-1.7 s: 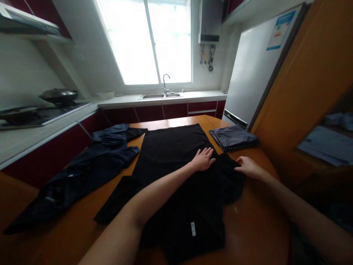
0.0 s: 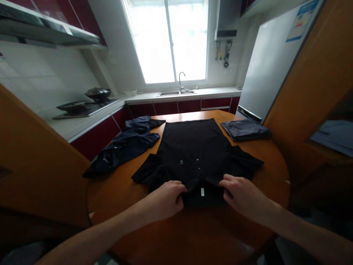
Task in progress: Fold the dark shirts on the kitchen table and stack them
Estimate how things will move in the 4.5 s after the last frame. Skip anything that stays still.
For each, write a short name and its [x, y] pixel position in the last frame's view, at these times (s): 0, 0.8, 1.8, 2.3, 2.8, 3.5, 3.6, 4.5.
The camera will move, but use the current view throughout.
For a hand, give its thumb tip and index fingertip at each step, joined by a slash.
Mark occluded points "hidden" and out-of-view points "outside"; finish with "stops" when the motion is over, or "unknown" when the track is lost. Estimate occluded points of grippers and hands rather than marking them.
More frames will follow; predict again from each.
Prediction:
black polo shirt: [195, 152] [194, 156] [195, 155] [195, 155] [195, 155] [195, 155] [195, 155] [196, 160]
left hand: [179, 202]/[187, 204] [182, 140]/[179, 136] [186, 128]/[185, 125] [189, 130]/[188, 126] [190, 141]/[189, 135] [191, 162]/[190, 152] [188, 162]/[188, 153] [187, 163]/[187, 154]
right hand: [226, 193]/[222, 197] [212, 134]/[218, 131] [198, 127]/[200, 124] [193, 128]/[195, 125] [193, 139]/[192, 134] [205, 157]/[206, 149] [210, 155]/[211, 148] [208, 128]/[214, 126]

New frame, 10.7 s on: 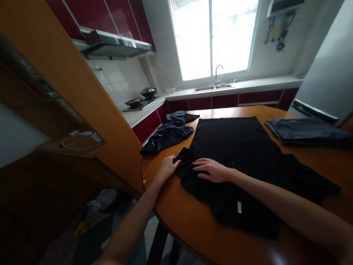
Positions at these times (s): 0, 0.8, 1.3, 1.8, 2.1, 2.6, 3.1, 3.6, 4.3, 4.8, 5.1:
left hand: [179, 159]/[176, 161] [196, 144]/[195, 146] [196, 145]/[192, 150] [195, 143]/[199, 142] [201, 149]/[204, 142] [202, 148]/[199, 145] [198, 143]/[199, 141] [196, 146]/[196, 142] [192, 142]/[194, 140] [192, 147]/[191, 147] [193, 147]/[191, 148]
right hand: [199, 176]/[192, 171] [208, 157]/[208, 146] [210, 150]/[209, 146] [208, 158]/[203, 155] [200, 185]/[190, 176] [200, 182]/[192, 176] [200, 195]/[190, 191] [200, 207]/[188, 199] [202, 179]/[193, 184] [206, 170]/[198, 173] [206, 169]/[198, 172]

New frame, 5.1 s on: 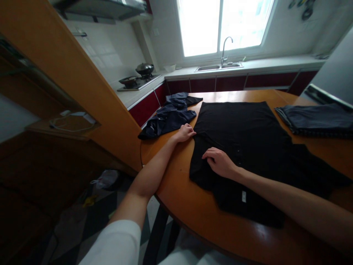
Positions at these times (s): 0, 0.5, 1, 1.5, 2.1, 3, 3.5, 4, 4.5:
left hand: [195, 133]/[193, 135] [201, 135]/[199, 134] [199, 135]/[202, 129] [208, 141]/[211, 133] [198, 129]/[201, 124] [201, 133]/[202, 126] [204, 160]/[206, 147] [198, 173]/[205, 156] [241, 145]/[243, 134]
right hand: [210, 158]/[202, 161] [216, 145]/[214, 142] [216, 145]/[214, 139] [209, 151]/[207, 140] [206, 155]/[207, 142] [206, 155]/[207, 142] [206, 155]/[208, 142] [210, 151]/[210, 138] [310, 149]/[313, 146]

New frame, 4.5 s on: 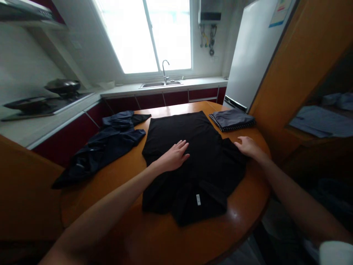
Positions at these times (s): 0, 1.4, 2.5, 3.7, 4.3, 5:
left hand: [189, 155]/[189, 145] [216, 145]/[218, 139] [220, 153]/[219, 144] [181, 127]/[183, 124] [167, 154]/[173, 154] [168, 157]/[175, 157]
right hand: [233, 142]/[234, 139] [218, 138]/[216, 139] [219, 135]/[218, 132] [221, 151]/[217, 140] [202, 151]/[201, 151] [204, 156]/[205, 157]

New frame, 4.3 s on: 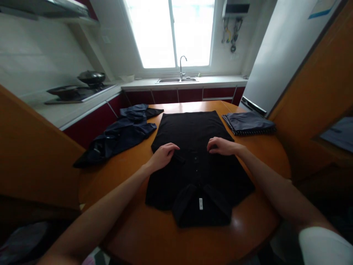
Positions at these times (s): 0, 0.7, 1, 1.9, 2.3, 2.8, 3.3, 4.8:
left hand: [174, 150]/[180, 151] [175, 153]/[181, 154] [176, 154]/[182, 154] [180, 160]/[185, 155] [162, 146]/[163, 145] [173, 157]/[171, 156] [170, 173]/[170, 174] [168, 149]/[174, 142]
right hand: [211, 152]/[209, 152] [212, 158]/[213, 159] [211, 156]/[212, 160] [219, 143]/[219, 141] [220, 137]/[219, 138] [236, 127]/[232, 127] [233, 130]/[230, 130] [228, 136]/[226, 136]

